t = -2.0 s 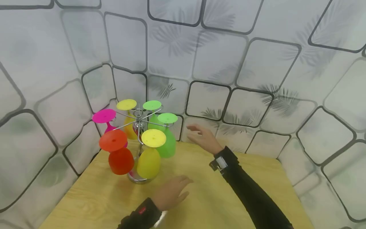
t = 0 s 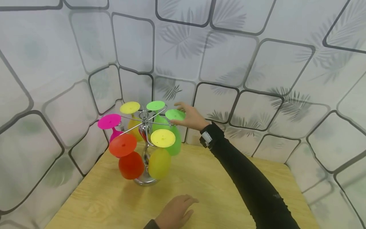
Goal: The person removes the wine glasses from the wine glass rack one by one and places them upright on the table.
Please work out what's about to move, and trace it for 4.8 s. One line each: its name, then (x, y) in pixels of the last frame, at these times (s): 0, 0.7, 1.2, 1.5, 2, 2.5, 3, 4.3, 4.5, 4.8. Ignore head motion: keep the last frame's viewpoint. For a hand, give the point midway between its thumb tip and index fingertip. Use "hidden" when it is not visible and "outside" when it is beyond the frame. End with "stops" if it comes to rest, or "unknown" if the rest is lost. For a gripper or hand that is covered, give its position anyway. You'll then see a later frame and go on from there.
green plastic wine glass: (174, 134) (175, 136) (167, 131) (168, 129) (188, 132) (215, 150) (226, 166) (210, 176) (212, 181) (228, 167)
left hand: (196, 207) (196, 207) (194, 208) (194, 207) (195, 209) (200, 211) (203, 211) (209, 172) (213, 176) (208, 181)
right hand: (173, 114) (173, 115) (163, 113) (165, 110) (189, 113) (217, 135) (232, 149) (215, 176) (214, 177) (232, 164)

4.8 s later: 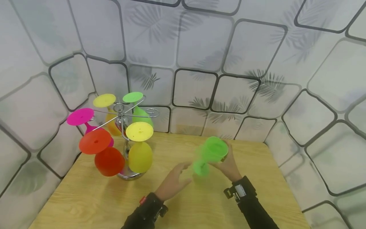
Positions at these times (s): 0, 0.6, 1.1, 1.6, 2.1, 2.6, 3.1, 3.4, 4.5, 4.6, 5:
green plastic wine glass: (210, 154) (243, 147) (246, 149) (243, 148) stops
yellow plastic wine glass: (140, 150) (140, 150) (140, 150) (140, 150) (140, 150) (140, 150) (140, 146) (138, 143) (135, 144) (131, 145) (129, 137)
left hand: (192, 170) (190, 179) (189, 179) (184, 177) (179, 180) (178, 183) (178, 183) stops
right hand: (215, 150) (246, 144) (250, 146) (235, 137) (151, 134) (136, 132) (135, 126) (132, 122) (127, 124) (124, 124) (122, 115)

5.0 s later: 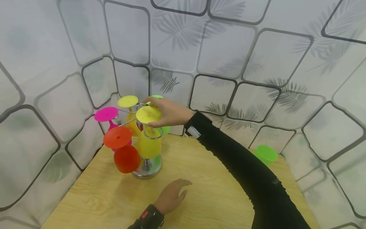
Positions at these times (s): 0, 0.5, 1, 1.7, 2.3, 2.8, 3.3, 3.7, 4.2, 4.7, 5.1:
yellow plastic wine glass: (149, 137) (159, 132) (178, 140) (204, 162) (183, 163) (196, 176) (206, 171) (237, 154) (244, 155) stops
left hand: (190, 187) (190, 187) (191, 189) (191, 191) (183, 164) (193, 174) (192, 178) (190, 179) (190, 179) (188, 180) (188, 176)
right hand: (146, 115) (154, 111) (179, 121) (217, 146) (202, 180) (200, 171) (208, 163) (237, 146) (246, 148) (248, 148) (214, 167)

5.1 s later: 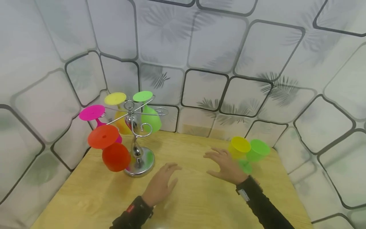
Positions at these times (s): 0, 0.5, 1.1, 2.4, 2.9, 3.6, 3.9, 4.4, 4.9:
red plastic wine glass: (112, 150) (112, 150) (115, 150) (120, 138) (129, 145) (149, 165) (165, 177) (181, 181) (191, 161)
left hand: (179, 173) (158, 151) (112, 132) (119, 119) (128, 125) (154, 150) (173, 161) (182, 165) (176, 176)
right hand: (206, 164) (198, 177) (198, 178) (198, 178) (198, 178) (197, 180) (201, 180) (211, 177) (212, 167)

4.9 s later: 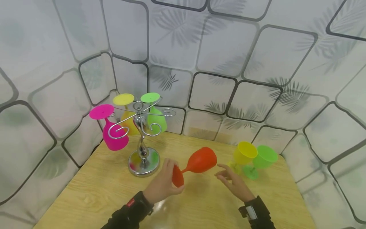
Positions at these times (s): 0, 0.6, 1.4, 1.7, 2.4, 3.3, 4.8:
red plastic wine glass: (196, 163) (204, 158) (216, 152) (220, 153) stops
left hand: (182, 177) (188, 186) (183, 186) (184, 186) (183, 186) (179, 182) (110, 107)
right hand: (217, 170) (216, 151) (219, 149) (222, 150) (226, 148) (227, 149) (202, 182)

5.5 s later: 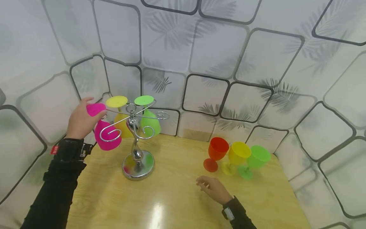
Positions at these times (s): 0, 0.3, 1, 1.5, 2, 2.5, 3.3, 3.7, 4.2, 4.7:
pink plastic wine glass: (105, 130) (105, 127) (114, 132) (106, 137) (100, 149) (134, 157) (184, 161) (191, 151) (199, 155) (208, 161)
left hand: (100, 103) (103, 100) (116, 108) (107, 114) (110, 124) (141, 142) (185, 156) (180, 169) (185, 183) (186, 181)
right hand: (197, 184) (197, 183) (198, 183) (197, 184) (196, 184) (197, 184) (201, 181) (198, 173) (207, 147) (210, 154)

